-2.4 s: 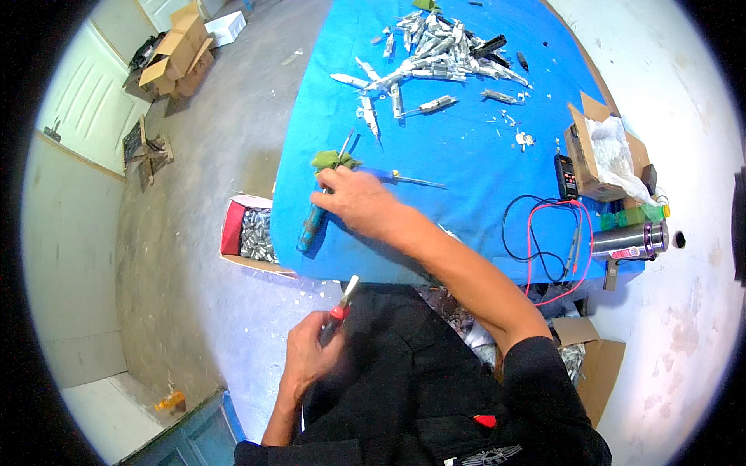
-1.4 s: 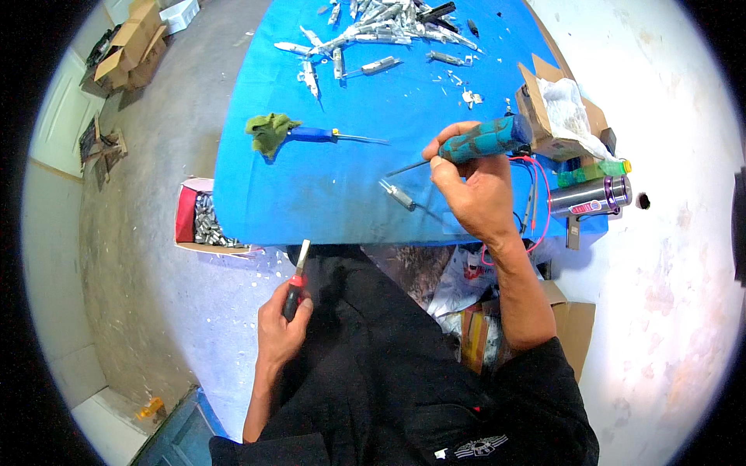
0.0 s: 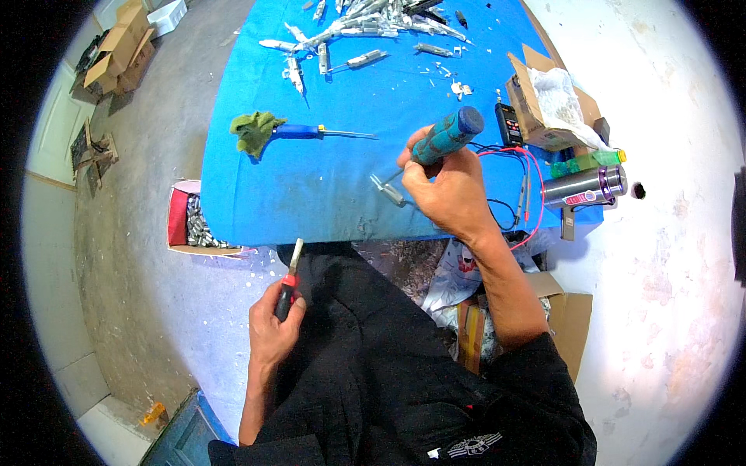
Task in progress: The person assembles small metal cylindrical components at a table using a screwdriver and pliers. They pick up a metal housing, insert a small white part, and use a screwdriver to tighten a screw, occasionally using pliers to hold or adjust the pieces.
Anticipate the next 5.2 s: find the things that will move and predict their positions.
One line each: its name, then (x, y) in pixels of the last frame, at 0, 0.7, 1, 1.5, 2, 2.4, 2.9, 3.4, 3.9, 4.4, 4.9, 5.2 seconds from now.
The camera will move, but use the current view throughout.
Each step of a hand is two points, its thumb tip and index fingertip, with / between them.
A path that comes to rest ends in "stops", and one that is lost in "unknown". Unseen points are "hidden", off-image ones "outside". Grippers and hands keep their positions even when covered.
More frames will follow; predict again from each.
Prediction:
red and black handled pliers: (289, 281) (443, 130) (432, 144) (394, 116) (429, 134) (337, 72) (402, 113) (260, 144) (278, 203) stops
teal handled screwdriver: (438, 143) (427, 148) (421, 156) (424, 147) (408, 145) (399, 137) (395, 140) (548, 158) (420, 181) (444, 207) (454, 232) (454, 244)
small metal cylinder component: (390, 192) (390, 192) (390, 192) (390, 192) hidden hidden hidden (419, 188) (398, 183) (405, 201) (405, 230) (405, 246)
left hand: (300, 300)/(293, 283) (417, 184)/(431, 88) (402, 181)/(438, 115) (382, 156)/(400, 92) (401, 159)/(435, 96) (261, 73)/outside (345, 150)/(356, 97) (264, 181)/(255, 151) (282, 226)/(260, 201) (282, 225)/(260, 197) (306, 241)/(296, 219) (369, 273)/(366, 256)
right hand: (412, 164)/(411, 151) (397, 170)/(404, 149) (394, 172)/(405, 147) (374, 144)/(390, 158) (367, 146)/(373, 146) (370, 139)/(380, 143) (364, 139)/(375, 145) (521, 131)/(513, 143) (405, 192)/(423, 191) (420, 213)/(418, 204) (432, 249)/(421, 230) (432, 262)/(420, 242)

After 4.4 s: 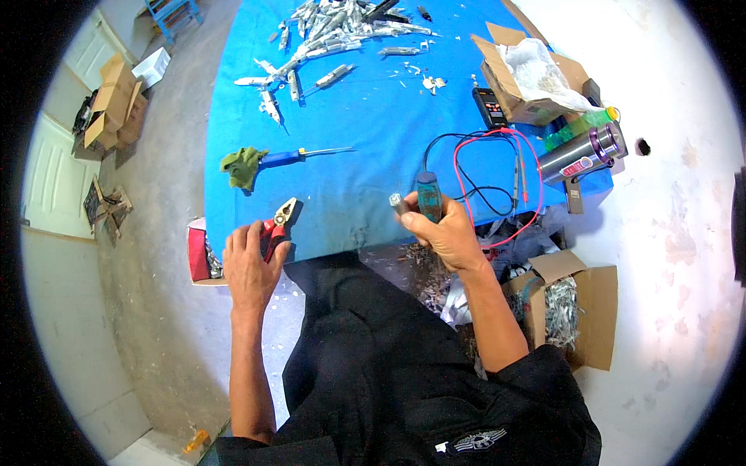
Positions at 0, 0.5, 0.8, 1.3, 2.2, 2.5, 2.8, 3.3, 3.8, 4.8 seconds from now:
teal handled screwdriver: (429, 204) (439, 230) (443, 244) (441, 264) (461, 260) (465, 265) (484, 267) (530, 290) (498, 240) (293, 171)
small metal cylinder component: (399, 204) (402, 236) (405, 252) (406, 276) (257, 326) hidden hidden hidden hidden hidden
left hand: (283, 246)/(259, 224) (302, 258)/(288, 239) (358, 279)/(351, 263) (399, 295)/(392, 277) (251, 323)/(247, 317) (229, 302)/(214, 297) (265, 323)/(264, 321) (270, 326)/(271, 327) (262, 304)/(262, 302) (220, 225)/(214, 219)
right hand: (405, 214)/(404, 205) (417, 247)/(404, 230) (419, 260)/(405, 242) (421, 283)/(405, 262) (441, 267)/(440, 258) (444, 269)/(445, 260) (470, 264)/(472, 258) (520, 294)/(533, 285) (489, 252)/(481, 236) (314, 208)/(294, 198)

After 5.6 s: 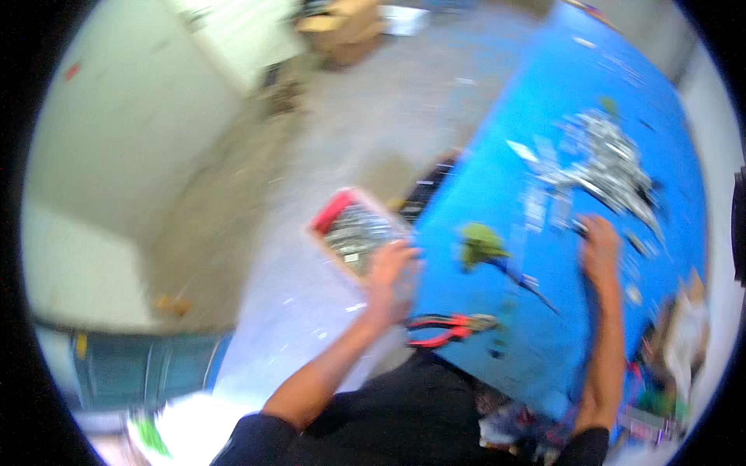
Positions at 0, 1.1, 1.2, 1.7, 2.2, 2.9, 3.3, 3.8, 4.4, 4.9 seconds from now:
metal cylinder in white plastic housing: (579, 227) (404, 327) (386, 334) (357, 334) (349, 370) (375, 404) (393, 409) (430, 420) (457, 423) (462, 428)
left hand: (416, 269)/(414, 254) (390, 355)/(386, 342) (369, 357)/(369, 346) (354, 350)/(345, 338) (342, 380)/(339, 373) (369, 407)/(360, 396) (380, 409)/(380, 394) (401, 416)/(405, 414) (431, 423)/(439, 412) (439, 424)/(446, 415)
right hand: (589, 236)/(584, 220) (421, 321)/(430, 301) (411, 313)/(418, 302) (366, 311)/(371, 313) (390, 365)/(393, 338) (385, 410)/(395, 404) (402, 417)/(412, 406) (432, 428)/(442, 415) (453, 430)/(459, 417) (458, 433)/(464, 421)

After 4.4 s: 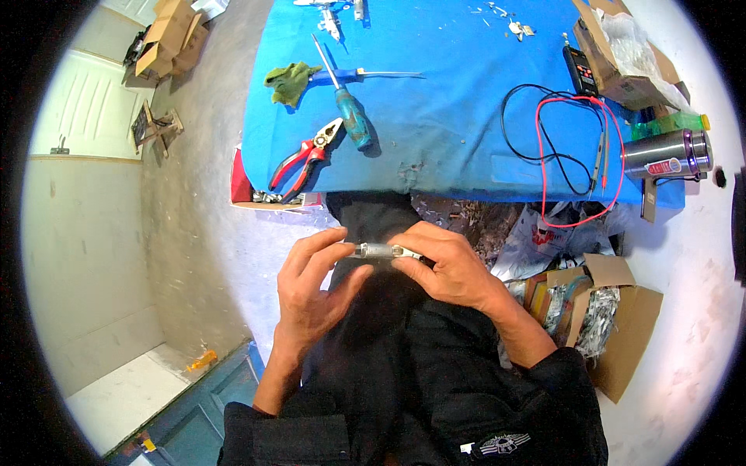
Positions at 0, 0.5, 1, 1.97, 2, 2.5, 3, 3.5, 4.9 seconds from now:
teal handled screwdriver: (346, 104) (346, 104) (346, 104) (317, 186) (322, 194) (323, 273) (328, 272) (322, 250) (318, 249)
metal cylinder in white plastic housing: (386, 250) (399, 255) (436, 197) (416, 191) (417, 190) (418, 197) (422, 189) (418, 186) hidden
left hand: (361, 268)/(348, 247) (370, 264)/(363, 248) (334, 160)/(315, 149) (317, 220)/(324, 190) (321, 235)/(327, 203) (319, 295)/(310, 262) (321, 291)/(319, 266) (309, 269)/(320, 254) (314, 268)/(314, 238)
right hand: (398, 265)/(392, 246) (409, 267)/(406, 249) (431, 221)/(441, 211) (424, 211)/(415, 211) (425, 210)/(416, 211) (414, 215)/(419, 215) (420, 210)/(435, 209) (421, 208)/(438, 210) unknown

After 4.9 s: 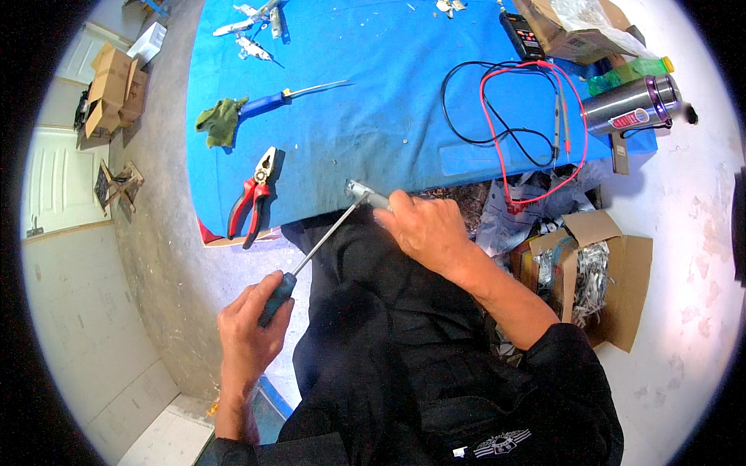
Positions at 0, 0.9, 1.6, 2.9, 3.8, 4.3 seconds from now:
left hand: (287, 304)/(278, 275) (295, 304)/(290, 278) (288, 311)/(280, 284) (289, 303)/(298, 286) (290, 310)/(288, 284) (285, 316)/(286, 282)

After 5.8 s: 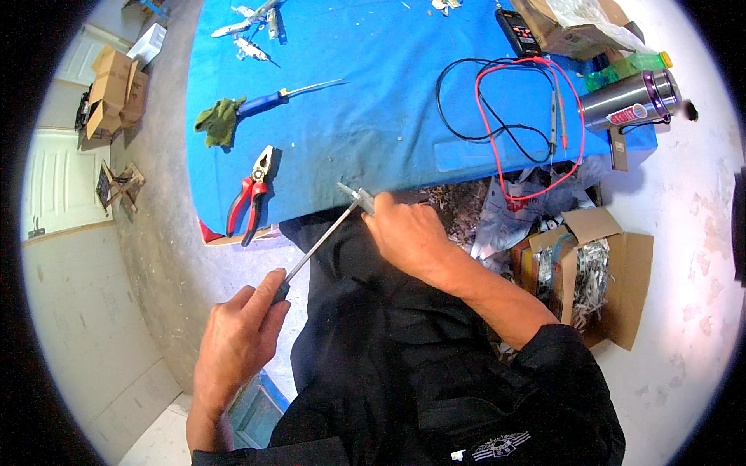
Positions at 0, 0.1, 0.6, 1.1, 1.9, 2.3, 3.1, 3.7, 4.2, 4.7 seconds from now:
metal cylinder in white plastic housing: (362, 200) (363, 201) (363, 199) (365, 201) (365, 201) (364, 196) (372, 194) stops
left hand: (278, 309)/(281, 277) (280, 305)/(278, 275) (284, 305)/(280, 274) (276, 293)/(280, 279) (281, 299)/(280, 273) (281, 293)/(282, 271) (280, 294)/(281, 264) (284, 293)/(282, 261) (286, 289)/(287, 272) (284, 298)/(283, 273)
right hand: (367, 221)/(387, 216) (367, 222)/(387, 216) (367, 219)/(388, 215) (371, 221)/(390, 215) (371, 221)/(391, 213) (370, 217)/(390, 211) (373, 213)/(395, 220) (377, 216)/(402, 217) stops

